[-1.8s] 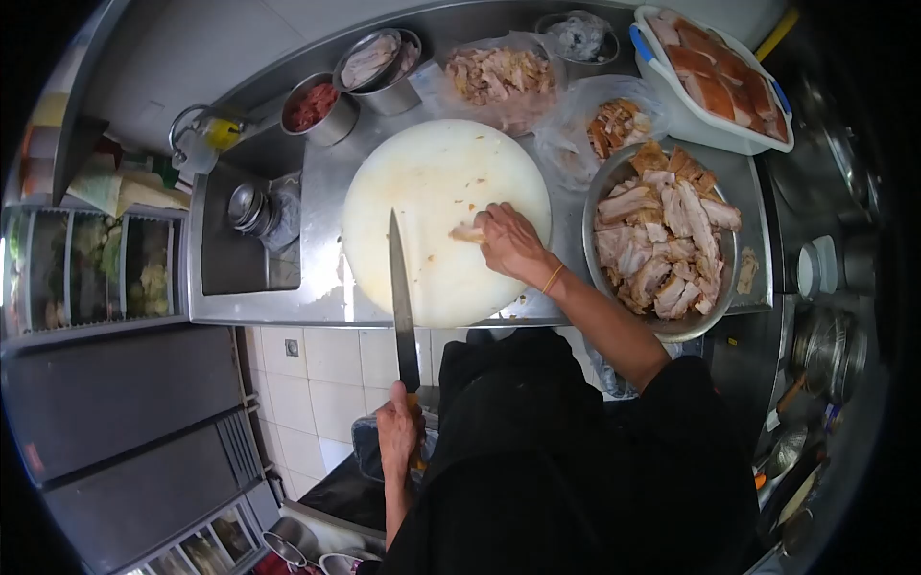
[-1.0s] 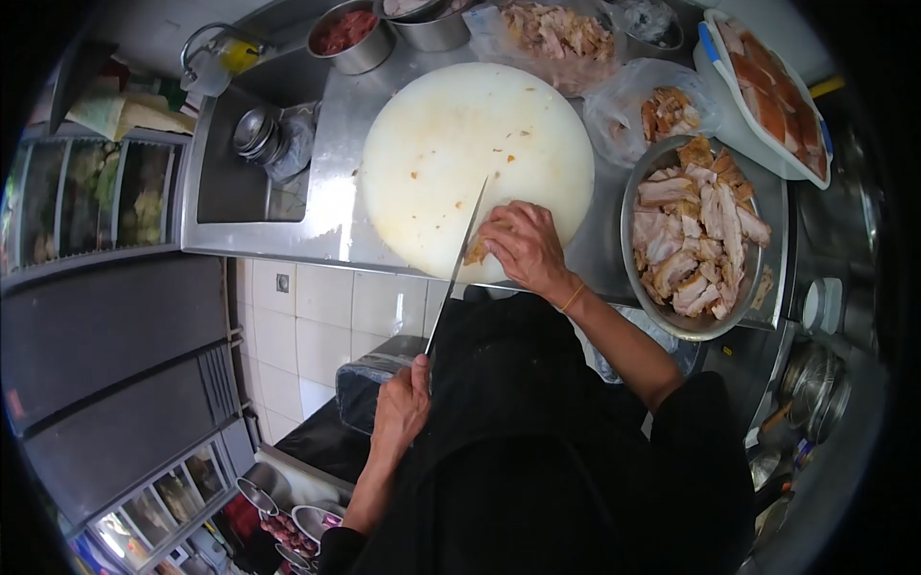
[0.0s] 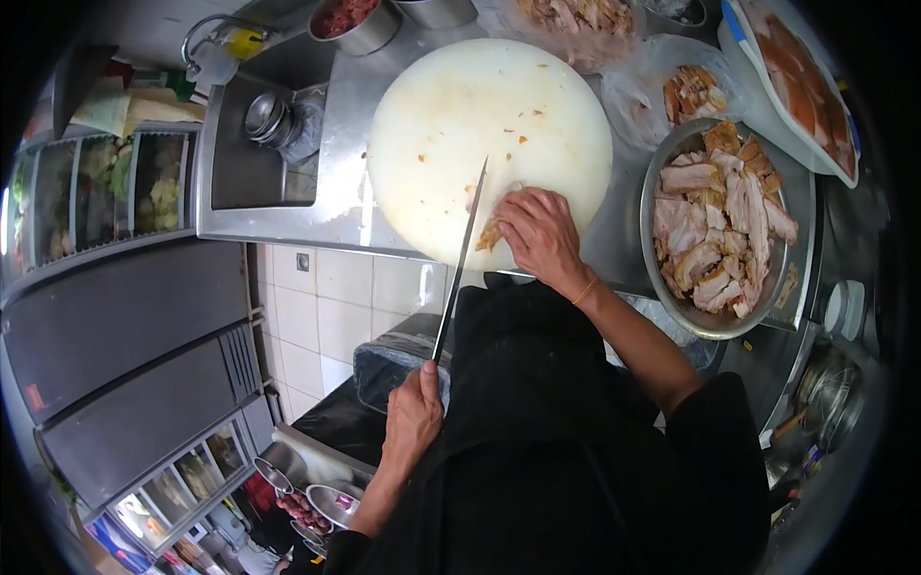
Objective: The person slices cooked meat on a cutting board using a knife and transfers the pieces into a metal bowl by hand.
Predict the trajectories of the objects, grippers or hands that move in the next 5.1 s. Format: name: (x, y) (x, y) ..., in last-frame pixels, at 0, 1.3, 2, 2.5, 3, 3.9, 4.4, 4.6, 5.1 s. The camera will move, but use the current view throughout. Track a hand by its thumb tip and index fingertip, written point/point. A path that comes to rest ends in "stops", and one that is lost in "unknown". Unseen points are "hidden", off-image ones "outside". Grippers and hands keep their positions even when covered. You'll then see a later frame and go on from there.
long knife with yellow handle: (452, 299) (477, 279) (484, 271) (472, 305) (484, 291) (422, 294) (449, 271) (470, 221) (474, 120)
cooked pork piece with browned edge: (499, 220) (505, 208) (510, 197) (508, 213) (495, 202) (492, 195) (491, 172) (520, 119) (558, 7)
left hand: (428, 360)/(430, 388) (451, 334)/(448, 363) (456, 331)/(450, 360) (444, 364)/(438, 392) (452, 350)/(448, 378) (387, 324)/(393, 372) (411, 293)/(413, 338) (428, 245)/(430, 298) (440, 144)/(460, 204)
right hand: (504, 226)/(502, 214) (518, 216)/(512, 211) (528, 214)/(522, 210) (529, 212)/(525, 206) (539, 213)/(533, 207) (511, 190)/(509, 163) (475, 177)/(486, 153) (501, 121)/(517, 98) (542, 12)/outside

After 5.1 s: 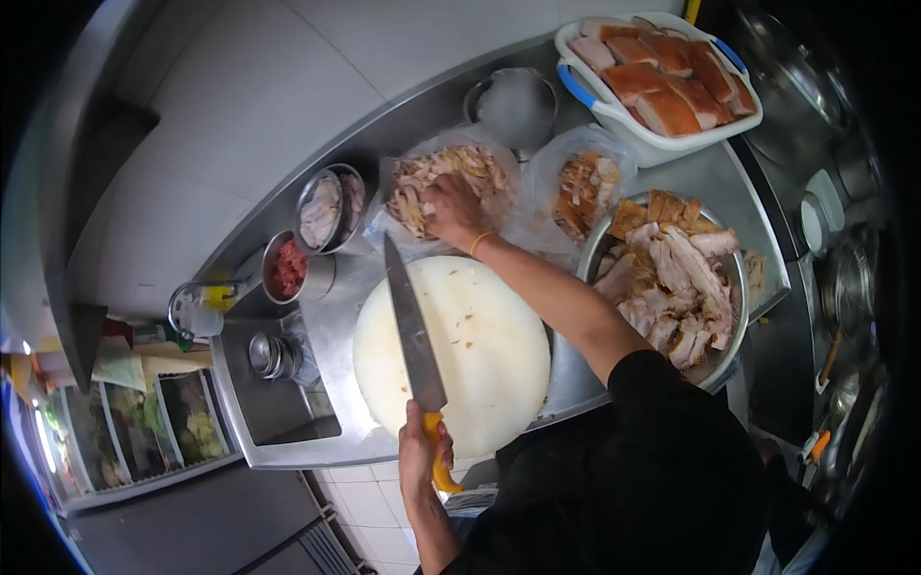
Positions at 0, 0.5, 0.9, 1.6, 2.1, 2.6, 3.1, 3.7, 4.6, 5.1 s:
long knife with yellow handle: (422, 367) (409, 422) (431, 427) (439, 450) (471, 444) (494, 448) (486, 455) (459, 463) (461, 474) (475, 480)
thin pale pink pork piece: hidden hidden hidden hidden hidden hidden hidden (648, 329) (481, 402) (477, 411)
left hand: (406, 401)/(442, 432) (395, 451)/(427, 476) (412, 456)/(442, 477) (426, 475)/(457, 494) (459, 476)/(489, 493) (482, 482)/(512, 496) (474, 488)/(504, 501) (447, 494)/(481, 509) (465, 522)/(480, 538) (471, 530)/(479, 542)
right hand: (431, 215)/(427, 199) (631, 265)/(634, 249) (663, 303)/(670, 296) (701, 319)/(707, 284) (705, 284)/(708, 260) (710, 341)/(708, 312) (706, 338)/(700, 322) (663, 328)/(652, 314) (499, 402)/(482, 384) (486, 410)/(470, 393)

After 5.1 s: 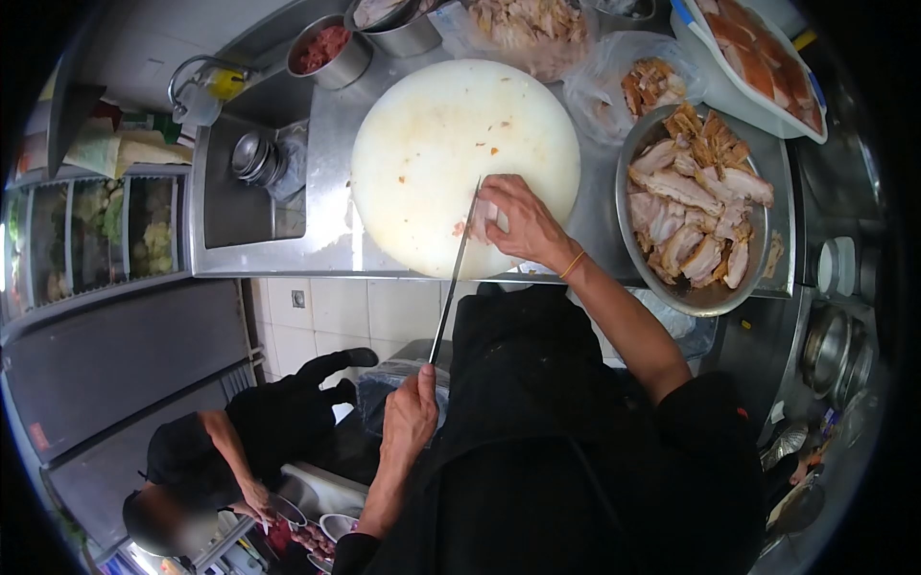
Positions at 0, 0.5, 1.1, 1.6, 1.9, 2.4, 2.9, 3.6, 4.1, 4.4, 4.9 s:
long knife with yellow handle: (448, 305) (447, 279) (456, 273) (467, 261) (465, 312) (467, 302) (468, 277) (430, 254) (486, 270) (484, 265) (456, 273)
thin pale pink pork piece: (481, 218) (477, 217) (475, 216) (475, 214) (473, 214) (470, 205) (467, 201) (441, 191) stops
thick pink pork piece: hidden hidden hidden hidden hidden hidden hidden hidden (707, 254) (705, 262) (560, 226)
left hand: (425, 366)/(425, 392) (426, 339)/(428, 371) (439, 332)/(439, 365) (450, 317)/(450, 347) (448, 370)/(448, 400) (452, 358)/(453, 392) (451, 333)/(452, 367) (422, 310)/(430, 350) (459, 314)/(454, 363) (454, 308)/(449, 355) (432, 322)/(434, 362)
right hand: (492, 220)/(481, 195) (494, 221)/(488, 196) (497, 216)/(491, 195) (502, 219)/(493, 200) (501, 218)/(493, 197) (503, 210)/(493, 198) (501, 205)/(497, 198) (489, 195)/(481, 184) (700, 256)/(724, 246) (702, 260)/(717, 250) (560, 219)/(564, 183)

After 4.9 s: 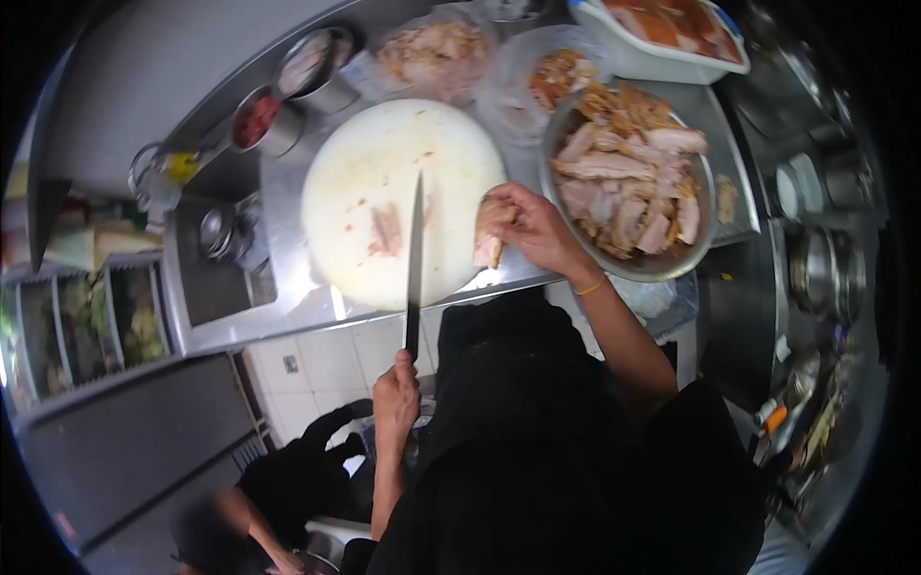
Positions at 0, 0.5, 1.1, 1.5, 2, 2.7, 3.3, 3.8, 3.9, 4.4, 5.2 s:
long knife with yellow handle: (413, 302) (426, 307) (422, 322) (421, 315) (419, 310) (427, 312) (431, 314) (420, 314) (418, 314) (431, 311) (424, 318)
thick pink pork piece: (491, 233) (446, 245) (443, 244) (440, 243) (435, 241) stops
left hand: (400, 351)/(413, 390) (412, 366)/(422, 395) (411, 380)/(415, 408) (408, 372)/(417, 401) (404, 370)/(416, 398) (415, 367)/(423, 397) (421, 374)/(429, 406) (411, 371)/(426, 399) (409, 370)/(423, 400) (421, 372)/(426, 405) (411, 371)/(426, 402)
right hand: (491, 228)/(487, 193) (450, 231)/(444, 220) (447, 235)/(440, 223) (445, 224)/(436, 215) (352, 211)/(344, 175) (360, 233)/(343, 197) (344, 162)/(334, 113) (392, 170)/(383, 152) (430, 207)/(416, 189) (455, 262)/(448, 235) (423, 214)/(408, 197)

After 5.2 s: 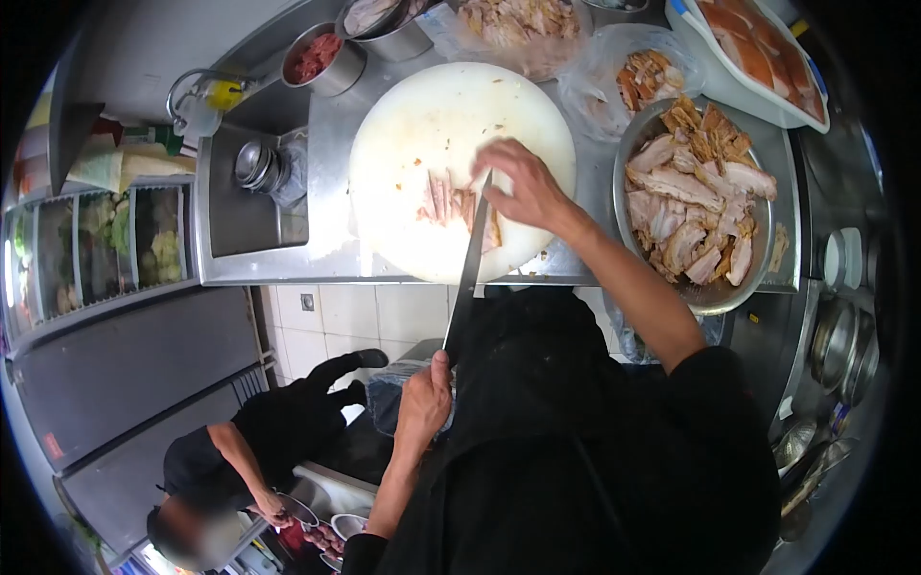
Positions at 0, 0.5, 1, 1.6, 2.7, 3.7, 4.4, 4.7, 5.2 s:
long knife with yellow handle: (463, 298) (447, 304) (463, 322) (444, 275) (409, 292) (420, 293) (458, 91) (426, 138) (409, 215)
thin pale pink pork piece: (437, 198) (437, 198) (437, 198) (437, 198) (451, 208) (432, 195) (501, 7) hidden hidden
thick pink pork piece: (488, 226) (490, 225) (489, 224) (469, 196) (466, 217) (445, 201) (503, 20) hidden hidden
left hand: (440, 351)/(447, 382) (430, 365)/(436, 393) (439, 379)/(439, 409) (426, 335)/(435, 365) (388, 340)/(406, 382) (395, 314)/(404, 358) (430, 111)/(451, 169) (397, 174)/(426, 229) (377, 246)/(394, 293)
right hand: (485, 191)/(473, 169) (501, 239)/(497, 226) (498, 232)/(493, 218) (514, 233)/(501, 221) (488, 172)/(450, 155) (442, 186)/(433, 177) (502, 16)/(496, 5) (495, 46)/(490, 44) (717, 216)/(729, 200)

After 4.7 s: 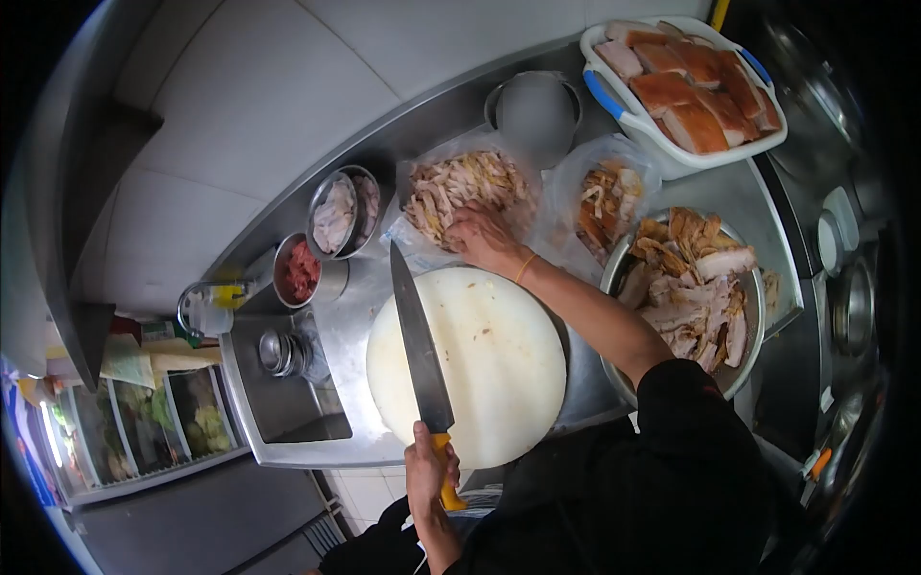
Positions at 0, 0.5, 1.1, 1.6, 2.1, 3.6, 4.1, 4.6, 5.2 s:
long knife with yellow handle: (426, 375) (433, 433) (430, 458) (466, 467) (493, 483) (504, 477) (501, 472) (501, 465) (498, 455)
golden brown pork piece: hidden hidden (750, 338) (575, 425) (509, 421) stops
left hand: (413, 420)/(449, 451) (415, 465)/(439, 489) (419, 489)/(442, 506) (455, 502)/(475, 524) (483, 531)/(493, 540) (494, 523)/(495, 535) (486, 524)/(487, 537) (484, 513)/(486, 525) (481, 499)/(489, 513)
right hand: (457, 242)/(451, 239) (700, 330)/(708, 312) (756, 346)/(757, 335) (586, 411)/(579, 406) (523, 415)/(511, 410) (524, 413)/(517, 406) (526, 413)/(520, 410) (532, 415)/(525, 417) (531, 431)/(527, 425)

